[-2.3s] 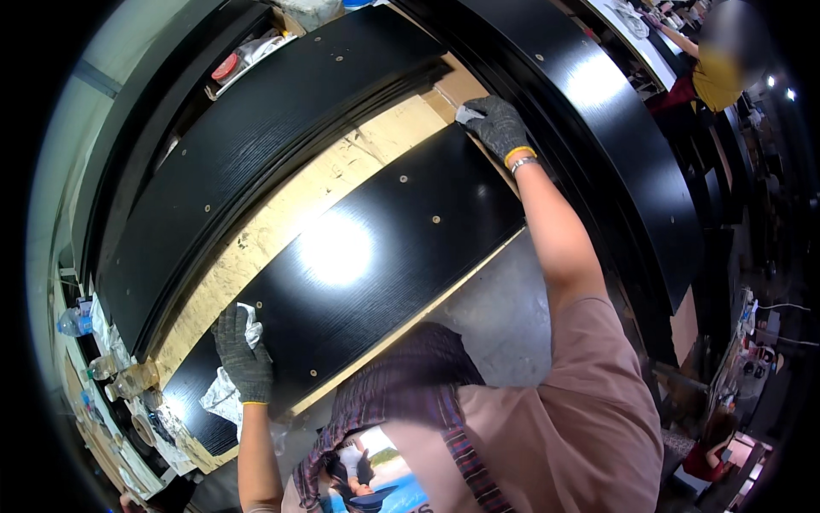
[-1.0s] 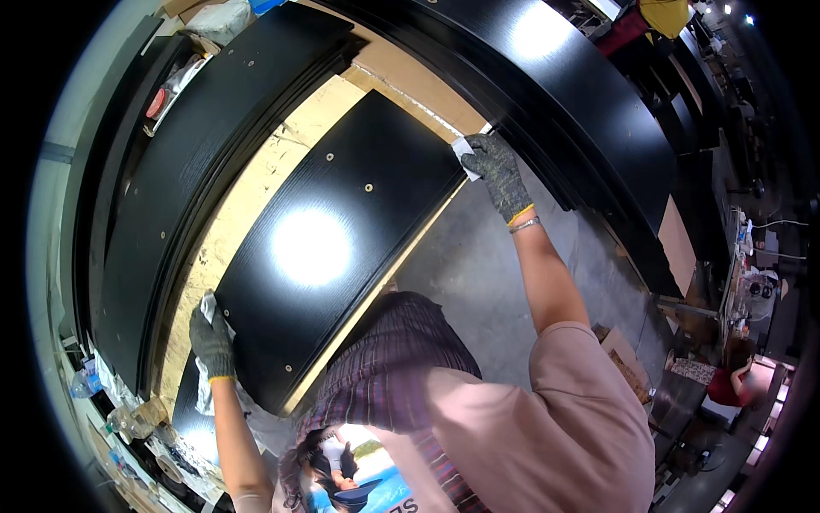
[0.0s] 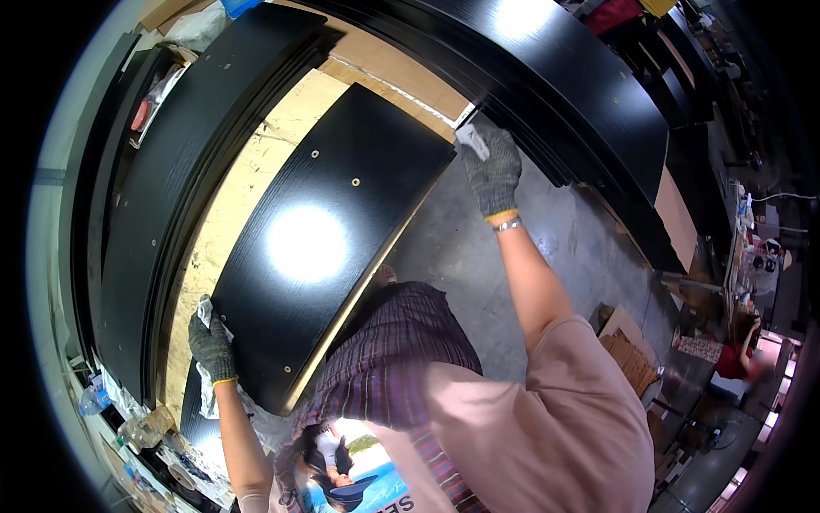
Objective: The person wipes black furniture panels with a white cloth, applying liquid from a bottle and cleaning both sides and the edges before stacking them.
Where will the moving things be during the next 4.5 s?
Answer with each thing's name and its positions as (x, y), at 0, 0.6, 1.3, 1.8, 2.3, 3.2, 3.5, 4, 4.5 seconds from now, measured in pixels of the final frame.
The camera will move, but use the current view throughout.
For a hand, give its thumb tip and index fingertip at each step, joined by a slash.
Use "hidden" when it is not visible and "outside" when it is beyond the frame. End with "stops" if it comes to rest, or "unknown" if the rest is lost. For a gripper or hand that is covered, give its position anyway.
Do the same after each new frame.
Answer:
stained white cloth: (213, 385) (213, 387) (213, 386) (230, 394) (253, 432) (250, 449) (228, 450) stops
small flat black-and-white applicator pad: (471, 140) (393, 257) (407, 214) (354, 294) (292, 393) (251, 459) (248, 466) (235, 471) (191, 455)
left hand: (210, 312)/(203, 305) (211, 315)/(203, 310) (211, 313)/(202, 308) (213, 308)/(203, 306) (208, 389)/(192, 374) (228, 431)/(206, 417) (240, 466)/(241, 455) (238, 474)/(235, 463) (197, 459)/(191, 459)
right hand: (464, 141)/(467, 132) (401, 251)/(390, 238) (403, 224)/(401, 208) (357, 307)/(351, 290) (299, 397)/(290, 395) (252, 464)/(238, 450) (250, 474)/(233, 455) (235, 480)/(229, 464) (242, 473)/(239, 459)

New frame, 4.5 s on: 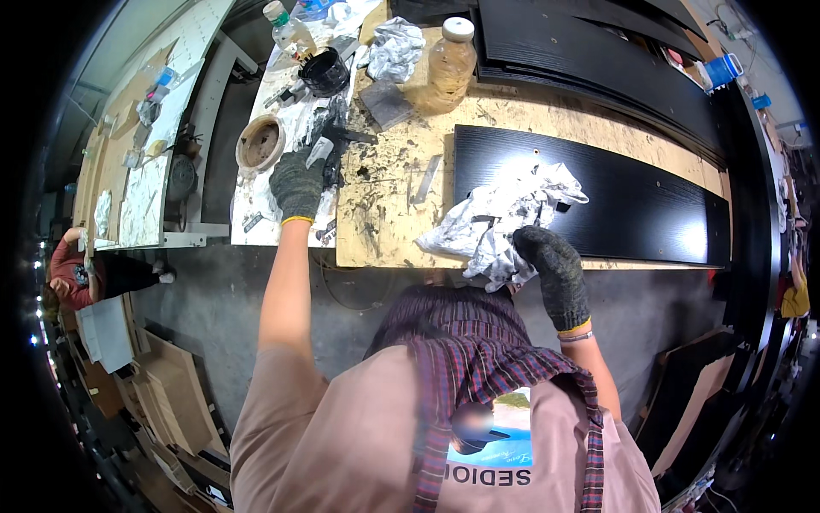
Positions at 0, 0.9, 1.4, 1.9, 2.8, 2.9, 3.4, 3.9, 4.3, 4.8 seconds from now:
stained white cloth: (502, 221) (502, 221) (502, 221) (502, 221) (502, 221) (502, 221) (510, 204) (477, 230) (489, 246) (486, 245)
small flat black-and-white applicator pad: (319, 150) (318, 143) (525, 224) (561, 237) (324, 133) (426, 165) (657, 256) (714, 276) (727, 270) (705, 269)
left hand: (318, 162)/(305, 152) (317, 156)/(311, 155) (497, 231)/(508, 225) (514, 226)/(520, 220) (323, 156)/(330, 159) (399, 161)/(417, 165) (577, 209)/(577, 199) (555, 164)/(556, 132) stops
right hand: (541, 249)/(524, 235) (533, 252)/(523, 236) (544, 233)/(527, 208) (581, 255)/(572, 231) (564, 251)/(562, 238) (561, 251)/(553, 236) (642, 255)/(636, 239) (703, 272)/(711, 274) (719, 267)/(725, 267) (691, 265)/(699, 264)

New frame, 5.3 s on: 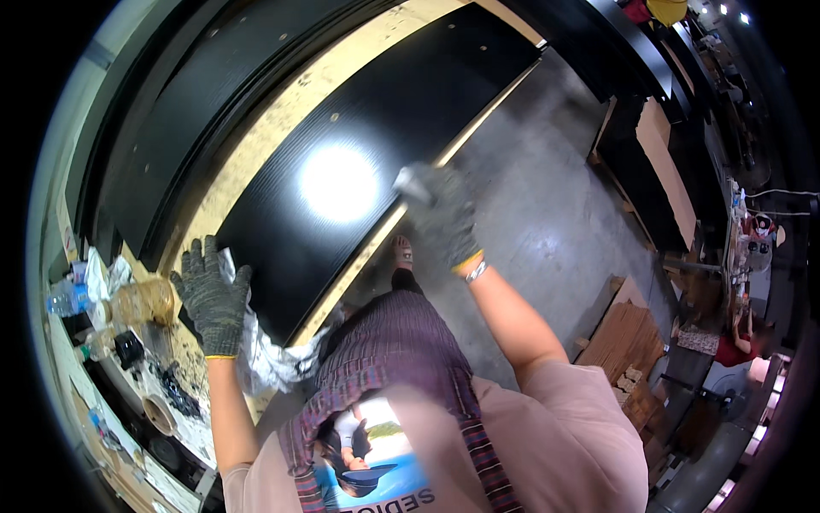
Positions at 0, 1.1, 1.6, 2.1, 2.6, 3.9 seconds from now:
stained white cloth: (263, 349) (236, 458) (229, 405) (225, 406) (242, 388) (292, 380)
small flat black-and-white applicator pad: (411, 185) (250, 411) (222, 332) (183, 413) stops
left hand: (240, 269)/(208, 238) (204, 457)/(202, 431) (204, 350)/(182, 328) (194, 410)/(184, 409) (236, 373)/(222, 351) (302, 350)/(278, 338)
right hand: (405, 195)/(410, 171) (264, 409)/(251, 396) (231, 334)/(222, 308) (226, 363)/(206, 341) (226, 331)/(219, 321) (248, 227)/(235, 200)

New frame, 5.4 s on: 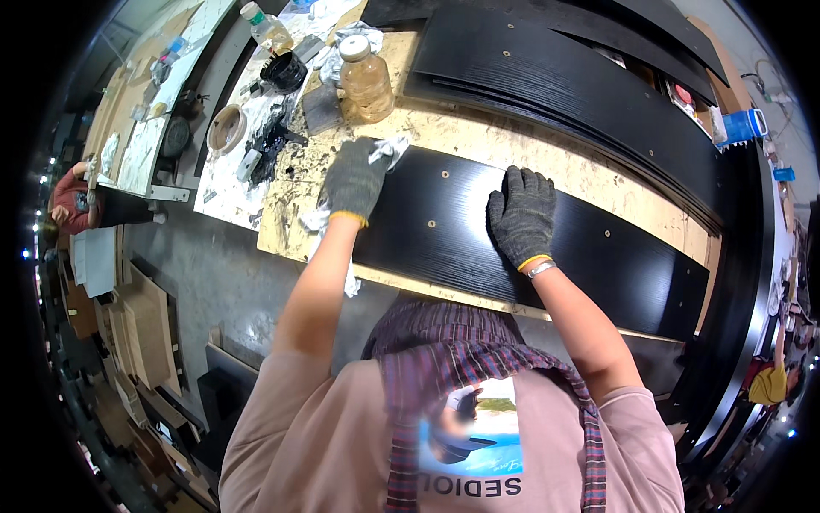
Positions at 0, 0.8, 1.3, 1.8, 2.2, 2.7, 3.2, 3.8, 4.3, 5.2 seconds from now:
stained white cloth: (343, 205) (305, 245) (369, 272) (408, 183) (426, 233) (421, 257) (451, 263) (578, 295) (565, 285) (640, 288)
left hand: (383, 148)/(368, 145) (251, 209)/(276, 192) (352, 257)/(351, 239) (440, 205)/(436, 172) (469, 284)/(473, 256) (464, 302)/(475, 290) (446, 277)/(453, 259) (477, 210)/(482, 183) (476, 209)/(485, 183) (456, 198)/(468, 178)
right hand: (496, 194)/(514, 169) (495, 190)/(511, 168) (494, 189)/(510, 167) (496, 189)/(510, 169) (500, 188)/(510, 174) (500, 186)/(511, 167) (486, 216)/(498, 188) (570, 301)/(573, 288) (545, 278)/(553, 252) (626, 307)/(650, 285)

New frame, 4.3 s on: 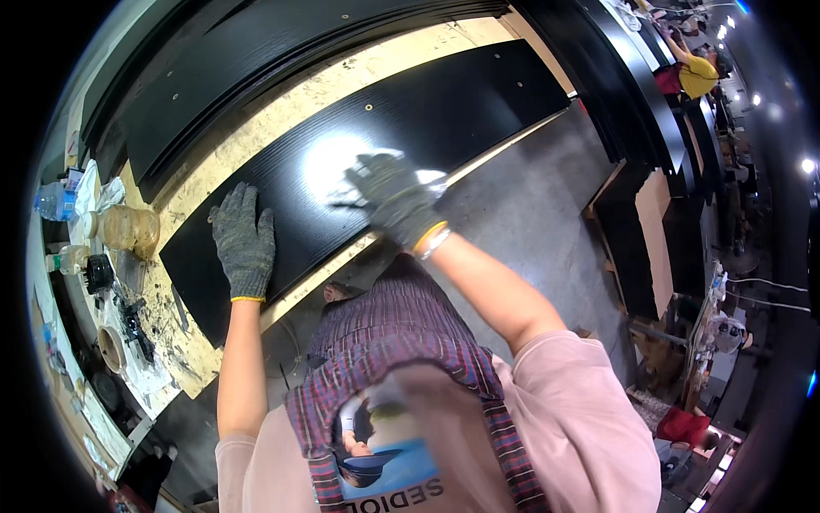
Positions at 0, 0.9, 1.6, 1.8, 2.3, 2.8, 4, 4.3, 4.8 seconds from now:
stained white cloth: (391, 182) (467, 114) (467, 115) (476, 109) (368, 136) (332, 159) (248, 215) (228, 237) (239, 319)
left hand: (264, 211)/(251, 188) (242, 222)/(235, 199) (246, 217)/(239, 196) (246, 216)/(239, 196) (333, 160)/(327, 160) (293, 176)/(271, 172) (187, 301)/(179, 302) (242, 238)/(178, 237) (221, 344)/(213, 328)
right hand: (369, 195)/(352, 171) (472, 139)/(473, 103) (477, 140)/(475, 103) (477, 114)/(475, 100) (387, 81)/(353, 92) (346, 108)/(330, 102) (246, 152)/(249, 155) (245, 198)/(247, 194) (128, 225)/(124, 192)

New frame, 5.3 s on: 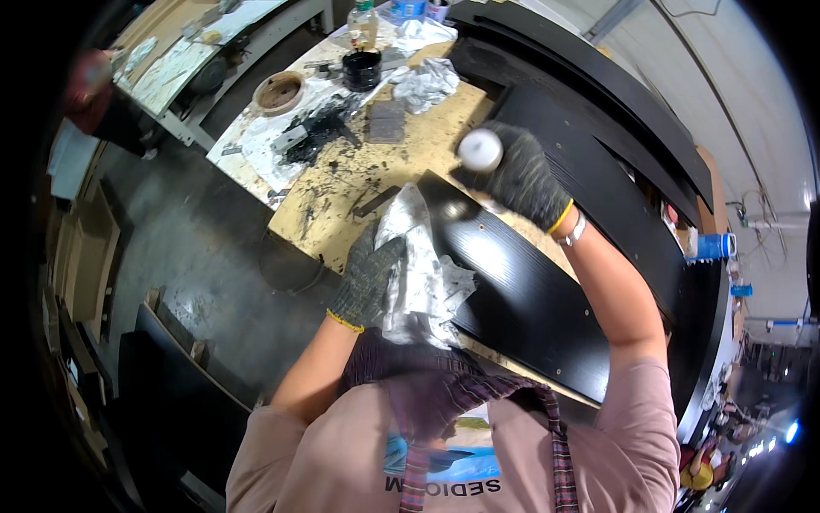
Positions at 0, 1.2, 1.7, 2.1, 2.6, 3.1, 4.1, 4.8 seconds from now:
stained white cloth: (416, 276) (451, 290) (403, 287) (379, 309) (487, 354) (512, 370) (426, 252) (352, 228)
white-capped plastic bottle of amber liquid: (487, 167) (564, 249) (471, 139) (457, 125) (455, 116) stops
left hand: (404, 240)/(401, 215) (453, 265)/(464, 233) (389, 276)/(391, 239) (372, 307)/(367, 268) (521, 371)/(542, 351) (526, 370)/(536, 343) (492, 241)/(500, 217) (415, 204)/(407, 176)
right hand: (454, 174)/(466, 152) (498, 252)/(507, 248) (450, 111)/(466, 115) (468, 103)/(487, 87) (609, 308)/(612, 304) (611, 315)/(611, 315) (613, 321)/(614, 321) (613, 321)/(614, 322)

